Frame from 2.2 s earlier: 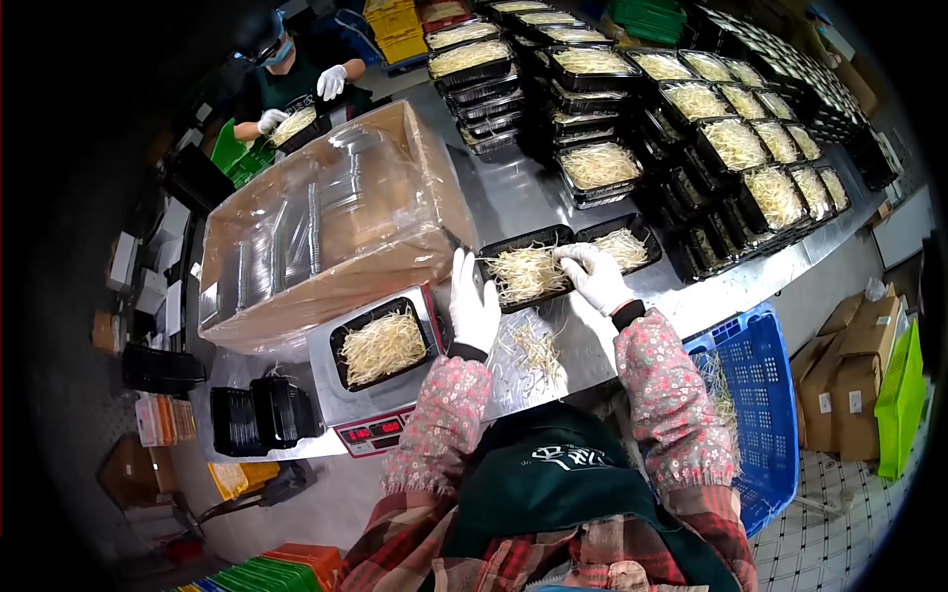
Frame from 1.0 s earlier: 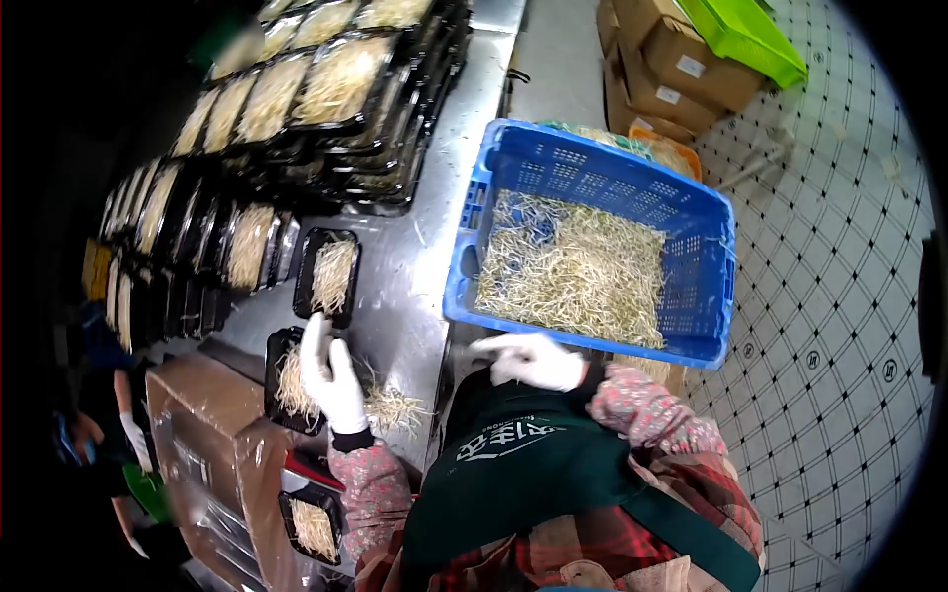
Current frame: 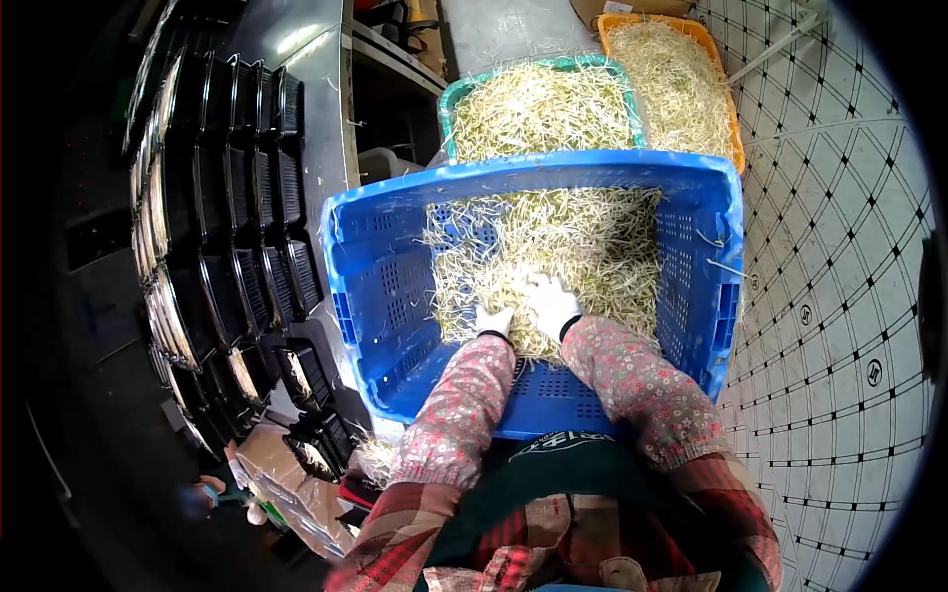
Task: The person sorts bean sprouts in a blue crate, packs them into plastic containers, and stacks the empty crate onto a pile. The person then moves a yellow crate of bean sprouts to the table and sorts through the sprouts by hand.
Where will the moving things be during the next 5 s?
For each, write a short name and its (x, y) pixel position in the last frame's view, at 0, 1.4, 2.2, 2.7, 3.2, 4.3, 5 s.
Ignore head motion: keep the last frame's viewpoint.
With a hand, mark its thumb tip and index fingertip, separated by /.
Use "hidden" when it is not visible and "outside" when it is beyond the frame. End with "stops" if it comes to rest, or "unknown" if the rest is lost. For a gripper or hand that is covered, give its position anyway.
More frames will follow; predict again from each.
heap of loose bean sprouts: (545, 269) (526, 273) (526, 290) (533, 276) (533, 279) (540, 273) (530, 279)
left hand: (513, 303)/(491, 293) (494, 282)/(468, 229) (511, 303)/(505, 273) (471, 324)/(468, 305) (512, 316)/(511, 284) (534, 341)/(534, 278) (470, 311)/(460, 275)
right hand: (530, 317)/(521, 284) (527, 271)/(532, 213) (530, 333)/(541, 278) (590, 315)/(596, 288) (534, 342)/(538, 294) (547, 337)/(561, 271) (597, 306)/(597, 273)

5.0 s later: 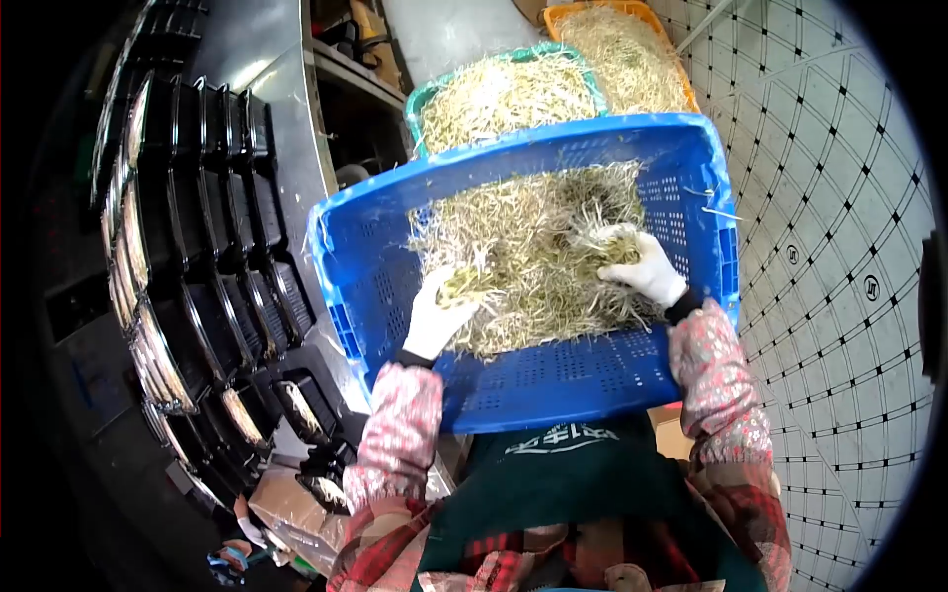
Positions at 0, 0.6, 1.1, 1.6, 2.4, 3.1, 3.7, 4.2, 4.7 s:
blue plastic crate: (526, 269) (526, 269) (526, 269) (526, 269) (525, 275) (545, 270) (654, 307) (758, 283) (772, 313)
heap of loose bean sprouts: (530, 259) (531, 263) (533, 269) (533, 269) (527, 278) (575, 299) (654, 323) (795, 339) hidden
left hand: (475, 302)/(458, 267) (461, 320)/(455, 307) (449, 348)/(443, 317) (344, 346)/(323, 333) (366, 336)/(337, 323) (367, 314)/(366, 299) (682, 506)/(687, 479) (803, 507)/(817, 493) (759, 517)/(767, 513)
right hand: (604, 271)/(598, 238) (615, 293)/(607, 267) (613, 300)/(602, 246) (690, 271)/(695, 244) (727, 206)/(753, 189) (732, 292)/(764, 283) (669, 420)/(678, 414) (701, 367)/(693, 351) (720, 404)/(713, 391)

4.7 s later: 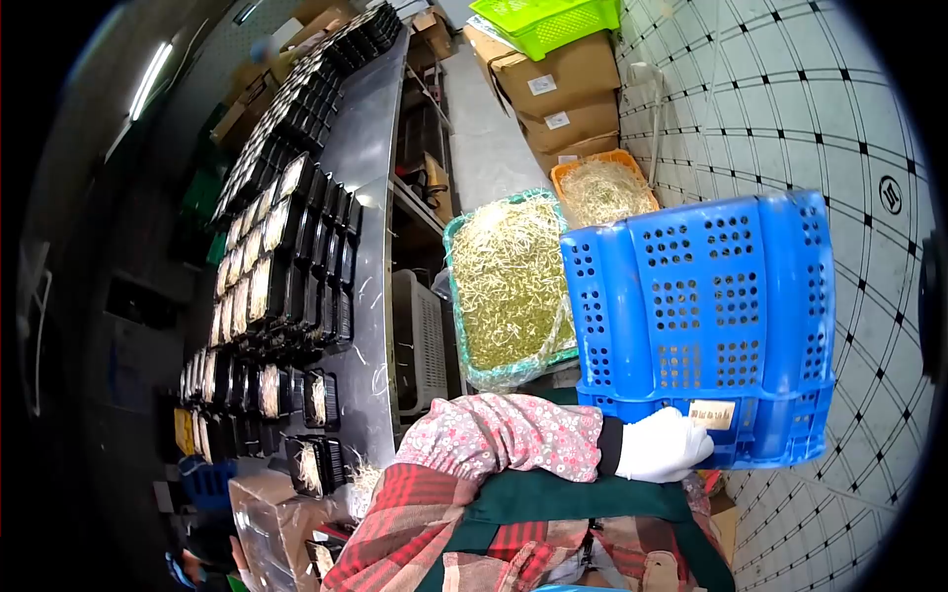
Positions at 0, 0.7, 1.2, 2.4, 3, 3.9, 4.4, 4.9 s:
blue plastic crate: (696, 329) (689, 294) (700, 295) (583, 259) (523, 165) (546, 201) (514, 237) (523, 137)
left hand: (686, 465)/(688, 450) (674, 457)/(691, 443) (661, 467)/(682, 451) (496, 354)/(485, 335) (469, 311)/(485, 314) (438, 278)/(452, 276) (444, 296)/(456, 295) (455, 274)/(466, 272)
right hand: (666, 426)/(660, 420) (673, 448)/(667, 442) (637, 376)/(629, 371) (564, 198)/(588, 211) (615, 170)/(614, 149) (650, 263)/(634, 268) (632, 253)/(619, 262) (672, 192)/(656, 204)

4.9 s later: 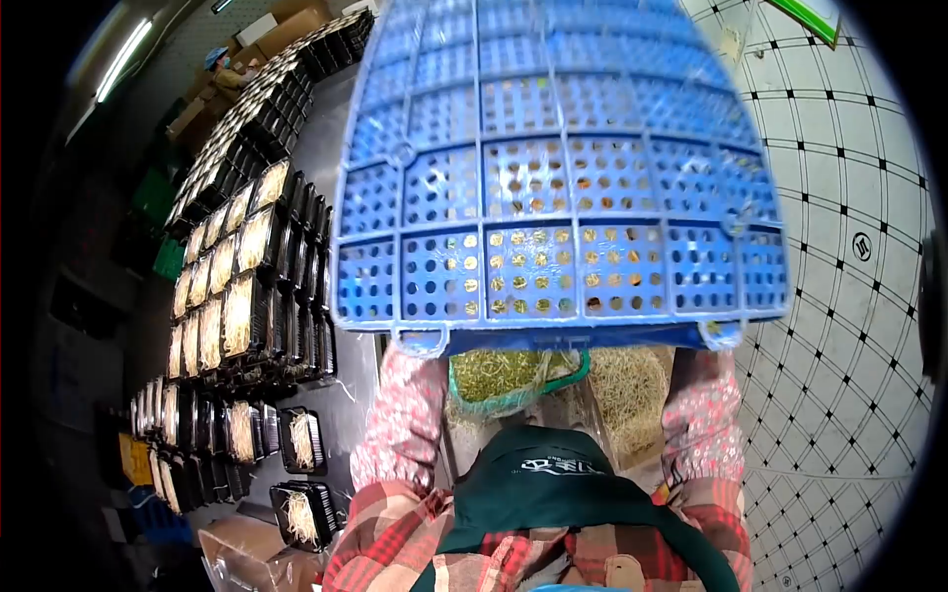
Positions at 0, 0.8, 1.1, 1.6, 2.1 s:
blue plastic crate: (555, 178) (677, 202) (649, 245) (649, 330) (686, 461)
green plastic-lined crate of bean sprouts: (518, 363) (518, 363) (518, 363) (487, 311) (501, 303)
left hand: (474, 314)/(482, 311) (512, 250)/(519, 249) (455, 336)/(461, 335) (502, 409)/(495, 402) (557, 365)/(547, 367)
right hand: (704, 253)/(683, 259) (780, 267)/(763, 276) (758, 279)/(761, 285) (734, 346)/(743, 360) (751, 504)/(774, 506)

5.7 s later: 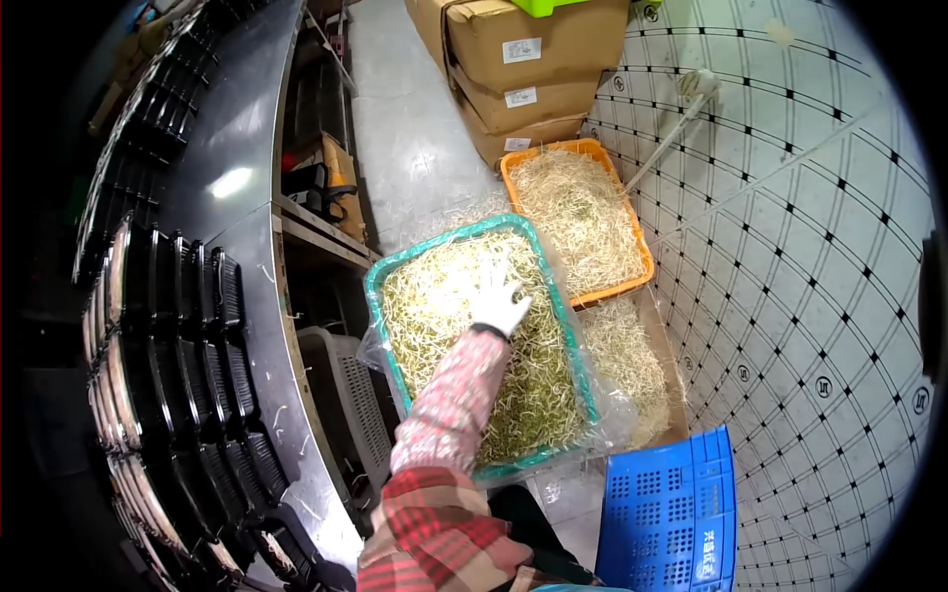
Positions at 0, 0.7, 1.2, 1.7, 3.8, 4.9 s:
blue plastic crate: (667, 518) outside (648, 565) (653, 549) hidden hidden
left hand: (530, 303)/(519, 285) (600, 491)/(606, 489) outside outside/(509, 577) unknown

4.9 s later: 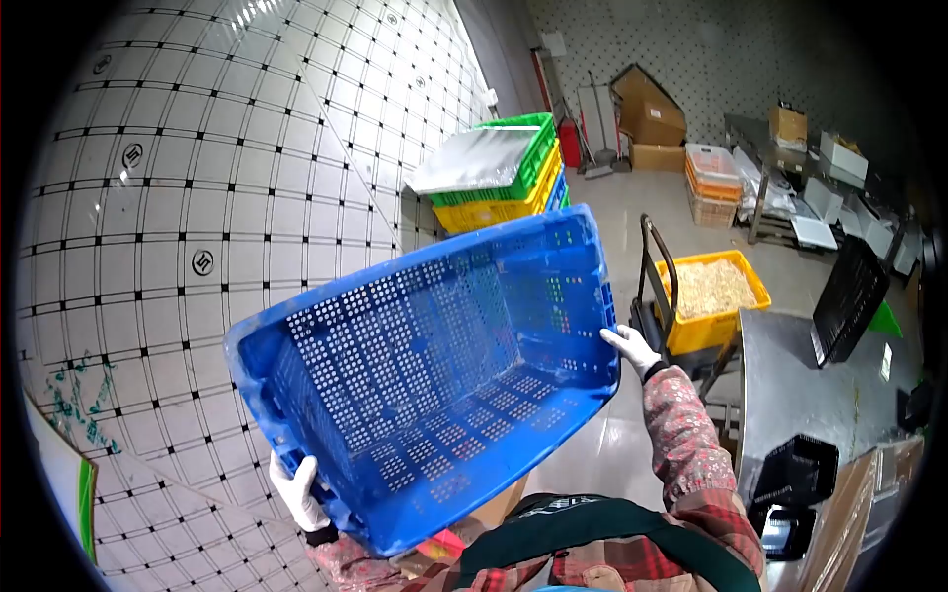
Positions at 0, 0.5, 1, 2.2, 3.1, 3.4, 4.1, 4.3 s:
blue plastic crate: (430, 377) (413, 317) (424, 159) (482, 104) (487, 158) stops
silver foil sheet: (477, 160) (474, 158) (504, 75) (746, 175) (600, 254) (566, 325) (469, 394) (463, 390)
left hand: (307, 458)/(288, 436) (348, 376)/(324, 366) (375, 285)/(313, 277) (428, 99)/(428, 102) (559, 299)/(561, 299) (528, 384)/(524, 387) (435, 417)/(431, 417) (424, 416)/(420, 418)
right hand: (605, 329)/(603, 331) (516, 209)/(517, 167) (594, 77)/(591, 77) (730, 173)/(727, 173) (564, 312)/(561, 318) (585, 373)/(581, 380) (613, 371)/(610, 369) (611, 368)/(609, 366)

